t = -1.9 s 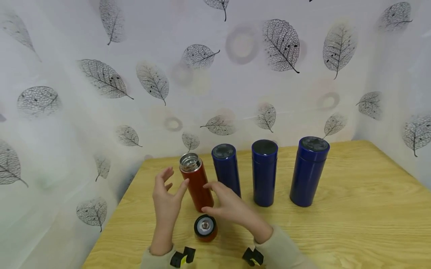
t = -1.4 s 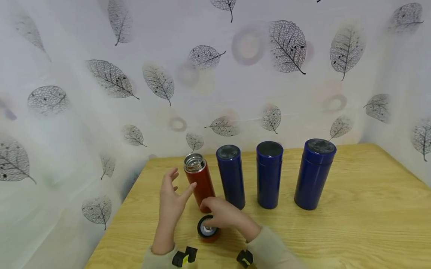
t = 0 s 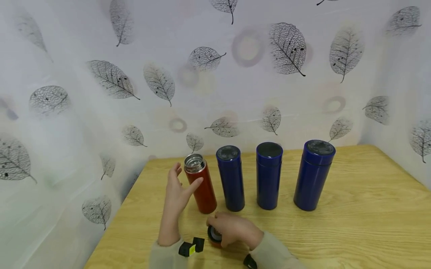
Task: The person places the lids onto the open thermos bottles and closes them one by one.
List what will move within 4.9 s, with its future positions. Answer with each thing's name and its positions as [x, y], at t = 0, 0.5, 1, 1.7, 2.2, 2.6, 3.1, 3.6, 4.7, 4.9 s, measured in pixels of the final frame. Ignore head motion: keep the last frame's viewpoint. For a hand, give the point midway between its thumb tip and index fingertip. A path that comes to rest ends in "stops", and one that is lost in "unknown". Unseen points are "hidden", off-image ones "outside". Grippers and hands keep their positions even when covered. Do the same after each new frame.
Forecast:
red thermos bottle: [201, 184] [202, 184] [202, 184] [201, 184] [204, 190] [212, 198] [231, 207] [253, 205] [262, 211] [263, 212]
red thermos lid with silver top: [215, 235] [230, 237] [253, 232] [256, 225] [257, 207] [263, 196] [270, 182] [285, 176] [262, 176] [262, 177]
left hand: [189, 171] [195, 166] [194, 166] [196, 167] [198, 174] [207, 181] [230, 189] [252, 187] [264, 187] [264, 187]
right hand: [214, 238] [230, 239] [252, 236] [256, 225] [254, 207] [262, 195] [270, 182] [282, 177] [264, 172] [263, 174]

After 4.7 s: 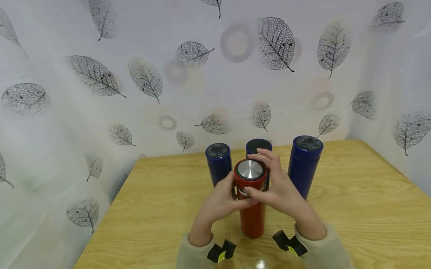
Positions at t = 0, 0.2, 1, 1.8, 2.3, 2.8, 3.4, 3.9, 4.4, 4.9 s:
right hand: [253, 170] [252, 172] [248, 178] [255, 172] [253, 174] [248, 178] [248, 178] [244, 178] [249, 175] [244, 174]

